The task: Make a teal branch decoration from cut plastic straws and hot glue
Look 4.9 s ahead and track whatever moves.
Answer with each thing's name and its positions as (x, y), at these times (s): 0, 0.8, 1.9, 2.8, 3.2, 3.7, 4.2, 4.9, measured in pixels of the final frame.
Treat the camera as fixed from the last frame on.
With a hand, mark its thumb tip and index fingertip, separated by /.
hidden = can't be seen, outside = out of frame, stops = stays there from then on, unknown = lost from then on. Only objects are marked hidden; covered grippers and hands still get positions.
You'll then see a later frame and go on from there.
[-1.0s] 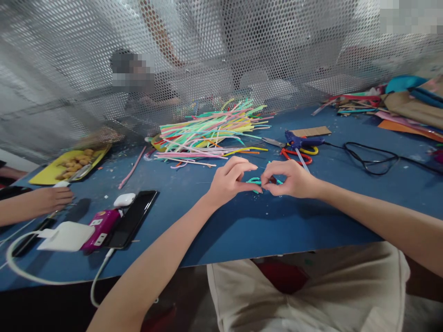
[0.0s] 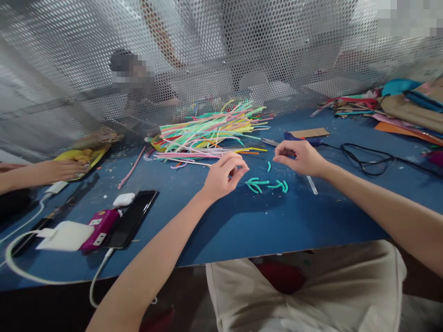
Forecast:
left hand: (246, 170)/(246, 170) (256, 168)/(257, 168) (262, 173)/(263, 172) (251, 168)/(253, 174) (254, 168)/(255, 171) (260, 173)/(262, 174) stops
right hand: (274, 159)/(277, 160) (268, 167)/(264, 166) (275, 162)/(274, 164) (278, 159)/(274, 161) (276, 158)/(272, 160) (268, 173)/(261, 173) (268, 171)/(265, 172) (269, 168)/(268, 171)

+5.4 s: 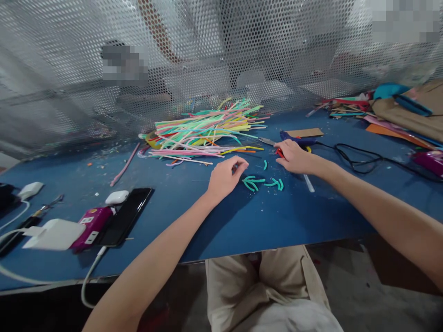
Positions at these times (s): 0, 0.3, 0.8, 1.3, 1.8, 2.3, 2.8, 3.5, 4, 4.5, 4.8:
large teal straw branch: (253, 183) (254, 184) (253, 169) (252, 163) (252, 165) (255, 162) (255, 163) (260, 168) (260, 170) (262, 172) (257, 158)
red and yellow scissors: (279, 148) (279, 148) (279, 148) (284, 157) (285, 155) (279, 152) (266, 174) (261, 181) (261, 182) (262, 180) (260, 171)
left hand: (249, 166)/(247, 168) (251, 177)/(247, 179) (245, 166)/(244, 164) (245, 162)/(246, 165) (245, 162)/(246, 163) (245, 158)/(245, 163) (245, 158)/(245, 164) (249, 161)/(249, 167) (251, 163)/(250, 168) (252, 165)/(251, 170) (247, 159)/(250, 159)
right hand: (277, 158)/(274, 147) (290, 154)/(288, 154) (290, 153)/(287, 146) (296, 160)/(294, 151) (292, 158)/(296, 150) (277, 162)/(284, 154) (267, 178)/(276, 167) (262, 183)/(273, 172) (263, 183)/(272, 171) (264, 185)/(274, 176) (260, 175)/(271, 167)

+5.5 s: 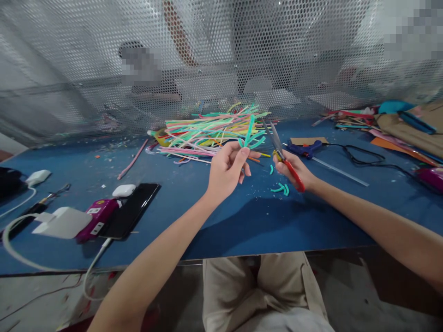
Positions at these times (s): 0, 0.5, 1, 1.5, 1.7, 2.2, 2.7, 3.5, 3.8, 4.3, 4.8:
large teal straw branch: (251, 137) (254, 144) (252, 145) (254, 147) (255, 149) (251, 146) (247, 147) (248, 148) (246, 146) (244, 146) (252, 150)
red and yellow scissors: (282, 158) (281, 165) (279, 168) (277, 168) (277, 170) (277, 169) (274, 171) stops
left hand: (250, 149)/(245, 154) (256, 154)/(248, 161) (255, 149)/(252, 155) (258, 153)/(254, 160) (258, 155)/(255, 161) (254, 151)/(251, 158) (249, 148)/(248, 161) (251, 150)/(249, 162) (249, 150)/(247, 161) (245, 149)/(246, 161) (257, 156)/(253, 162)
right hand: (273, 166)/(279, 167) (270, 176)/(275, 171) (268, 179)/(273, 173) (268, 181)/(271, 176) (272, 178)/(269, 179) (273, 177)/(268, 179) (268, 181)/(268, 180) stops

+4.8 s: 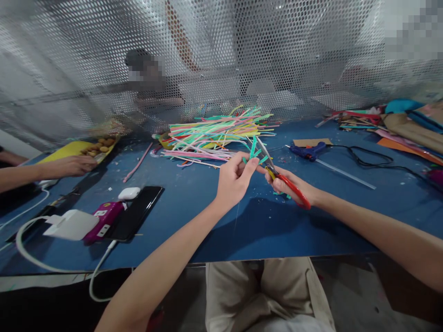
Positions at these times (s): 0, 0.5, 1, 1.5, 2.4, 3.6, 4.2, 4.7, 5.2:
large teal straw branch: (255, 153) (256, 154) (257, 155) (257, 156) (258, 157) (245, 146) (253, 146) (256, 147) (258, 148)
left hand: (259, 160)/(256, 166) (262, 161)/(260, 165) (263, 161)/(261, 165) (263, 162)/(261, 165) (262, 161)/(258, 169) (253, 153)/(248, 162) (261, 158)/(254, 166) (265, 159)/(257, 166) (265, 160)/(256, 170)

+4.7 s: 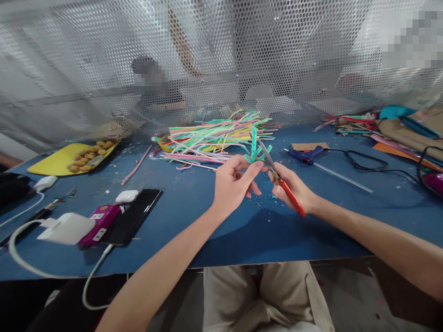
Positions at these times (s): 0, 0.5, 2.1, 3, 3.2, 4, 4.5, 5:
large teal straw branch: (255, 150) (257, 151) (246, 144) (260, 173) stops
left hand: (264, 162)/(256, 169) (264, 163)/(255, 172) (246, 153)/(247, 165) (255, 176)/(257, 173) (258, 180)/(259, 166) (256, 181)/(258, 173) (259, 183)/(261, 169) (258, 181)/(260, 176)

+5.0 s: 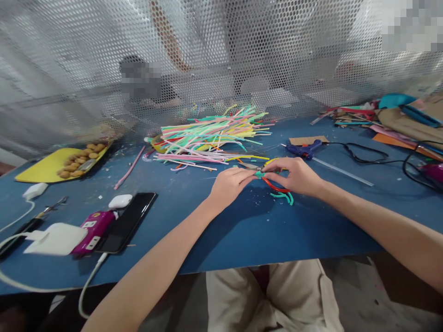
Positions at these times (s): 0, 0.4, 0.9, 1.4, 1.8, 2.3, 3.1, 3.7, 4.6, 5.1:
large teal straw branch: (260, 174) (263, 182) (264, 176) (262, 169) (266, 174) (265, 174) (263, 171) (269, 166) (267, 167) (264, 165)

